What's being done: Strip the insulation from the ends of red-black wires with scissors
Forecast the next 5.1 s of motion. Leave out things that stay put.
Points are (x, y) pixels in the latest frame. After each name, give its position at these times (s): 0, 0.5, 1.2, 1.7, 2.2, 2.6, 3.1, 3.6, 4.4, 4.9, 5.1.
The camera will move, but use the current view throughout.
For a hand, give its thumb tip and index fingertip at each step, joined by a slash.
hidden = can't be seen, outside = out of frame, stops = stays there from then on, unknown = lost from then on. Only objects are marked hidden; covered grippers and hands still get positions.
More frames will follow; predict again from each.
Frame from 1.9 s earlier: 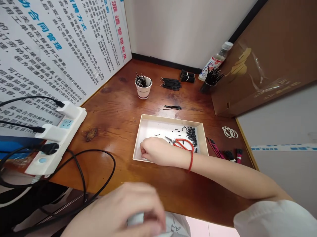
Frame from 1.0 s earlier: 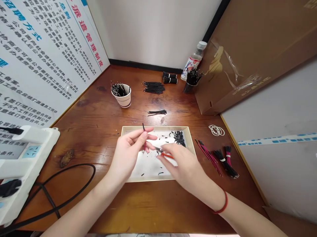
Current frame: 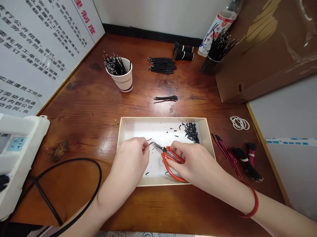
red-handled scissors: (168, 157) (167, 157) (174, 157) (176, 150) (178, 156) stops
red wire with black end: (150, 144) (150, 144) (152, 144) (151, 165) (156, 176) (162, 159) (165, 159) (157, 172) (164, 170) (166, 175) (166, 178)
left hand: (143, 146)/(146, 151) (144, 146)/(147, 152) (147, 145)/(151, 147) (165, 153)/(161, 154) (171, 169)/(167, 170) (165, 161)/(165, 169) (163, 158)/(168, 162) (171, 169)/(165, 176) (176, 177)/(166, 183) (175, 176)/(171, 186) (178, 179)/(169, 190)
right hand: (170, 158)/(177, 160) (169, 158)/(179, 160) (173, 156)/(186, 161) (178, 150)/(179, 154) (168, 157)/(165, 160) (169, 157)/(165, 163) (167, 159)/(166, 164) (168, 164)/(167, 168) (164, 175)/(168, 174) (168, 180)/(170, 180) (170, 177)/(174, 179)

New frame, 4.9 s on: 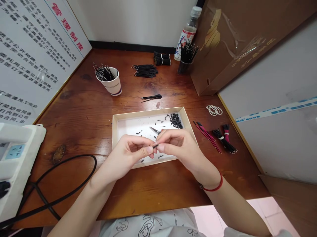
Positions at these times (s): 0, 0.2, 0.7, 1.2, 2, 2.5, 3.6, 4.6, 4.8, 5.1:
red-handled scissors: (159, 133) (159, 133) (159, 133) (159, 133) (159, 133) (159, 133) (166, 157) (159, 153) stops
red wire with black end: (153, 147) (153, 148) (148, 143) (154, 144) (150, 141) (150, 151) (142, 135) (140, 135) stops
left hand: (160, 147)/(158, 156) (161, 146)/(157, 159) (152, 141)/(152, 144) (149, 140)/(154, 146) (153, 143)/(155, 143) (147, 142)/(153, 144) (140, 129)/(140, 127) (135, 131)/(139, 127) (134, 131)/(139, 127) (132, 132)/(140, 128)
right hand: (154, 148)/(156, 149) (156, 147)/(159, 148) (154, 144)/(158, 146) (157, 145)/(156, 152) (153, 143)/(158, 145) (152, 146)/(154, 147) (153, 159)/(161, 151) (143, 162)/(156, 157) stops

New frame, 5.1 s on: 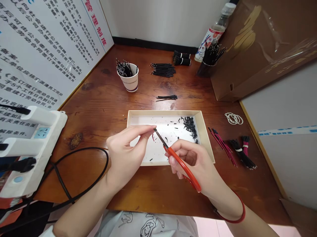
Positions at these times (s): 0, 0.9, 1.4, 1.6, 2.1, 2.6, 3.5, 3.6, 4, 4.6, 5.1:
red-handled scissors: (176, 158) (179, 135) (183, 134) stops
red wire with black end: (153, 136) (153, 137) (162, 136) (164, 141) (164, 133) (164, 142) (165, 140) (163, 138) (167, 151) (162, 137) (155, 138)
left hand: (147, 130)/(156, 128) (155, 129)/(157, 129) (154, 137)/(165, 139) (158, 139)/(167, 143) (167, 142)/(169, 145) (165, 147)/(166, 157) (167, 152)/(168, 161) (166, 152)/(166, 161) (164, 158)/(165, 169) (166, 147)/(164, 154) (151, 133)/(153, 140)
right hand: (159, 164)/(171, 161) (181, 137)/(177, 133) (162, 139)/(162, 142) (163, 148)/(168, 148) (170, 144)/(171, 147) (167, 154)/(170, 159) (172, 155)/(174, 164) (171, 155)/(173, 164) (185, 135)/(184, 141) (166, 149)/(173, 163) (167, 157)/(175, 169)

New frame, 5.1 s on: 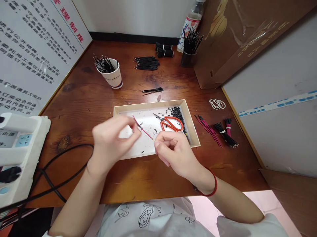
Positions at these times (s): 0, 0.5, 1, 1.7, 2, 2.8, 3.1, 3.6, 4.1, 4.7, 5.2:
red-handled scissors: (169, 123) (169, 123) (169, 123) (169, 123) (164, 124) (162, 138) (162, 139) (162, 139) (164, 138) (172, 129) (155, 128)
red wire with black end: (143, 129) (203, 88) (199, 101) stops
red wire with black end: hidden hidden (202, 121) (145, 131) (147, 133) (146, 134) (146, 134) (147, 135) (146, 135) (145, 128) (141, 148)
left hand: (135, 124)/(138, 130) (140, 128)/(143, 130) (148, 132)/(149, 132) (150, 130)/(149, 129) (143, 134)/(148, 137) (137, 139)/(143, 143) (137, 139)/(143, 143) (138, 140)/(142, 144) (138, 139)/(143, 143) (150, 129)/(149, 132) (151, 134)/(150, 137)
right hand: (153, 144)/(161, 154) (201, 107)/(197, 115) (203, 121)/(204, 125) (151, 131)/(150, 137) (168, 124)/(169, 126) (166, 139)/(176, 137) (164, 140)/(175, 139) (166, 140)/(175, 138) (166, 140)/(176, 138) (169, 131)/(174, 134) (149, 129)/(149, 132)

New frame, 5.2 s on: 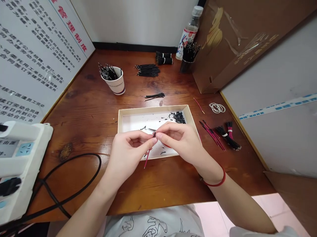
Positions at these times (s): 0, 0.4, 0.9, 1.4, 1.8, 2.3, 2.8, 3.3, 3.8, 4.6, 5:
red wire with black end: (148, 154) (156, 138) (157, 137) (151, 148) (153, 143) (152, 151) (149, 150) (156, 139) stops
left hand: (157, 139)/(157, 143) (157, 140)/(158, 145) (154, 139)/(158, 143) (156, 138)/(157, 145) (155, 139)/(159, 140) (159, 140)/(160, 146) (159, 140)/(159, 147) (155, 137)/(158, 142) (155, 139)/(158, 144) (156, 136)/(157, 140) (149, 135)/(156, 141)
right hand: (155, 135)/(155, 138) (156, 139)/(158, 140) (157, 138)/(159, 141) (156, 138)/(157, 140) (159, 140)/(156, 141) (160, 141)/(158, 145) (158, 143)/(157, 145) (159, 140)/(156, 140) (159, 142)/(159, 143) (158, 142)/(159, 140) (161, 143)/(160, 145)

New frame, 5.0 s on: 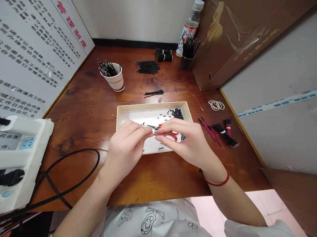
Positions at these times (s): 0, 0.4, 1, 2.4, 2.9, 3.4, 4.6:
red wire with black end: (154, 134) (157, 138) (160, 141) (158, 139) (164, 148) (143, 121) (141, 126)
left hand: (146, 130)/(153, 136) (152, 133)/(157, 141) (154, 136)/(159, 144) (149, 133)/(157, 139) (154, 139)/(165, 148) (152, 131)/(152, 135) (153, 132)/(153, 135)
right hand: (157, 137)/(156, 139) (161, 139)/(159, 145) (166, 142)/(166, 148) (159, 140)/(158, 144) (163, 150)/(167, 155) (158, 136)/(155, 142) (155, 142)/(155, 144)

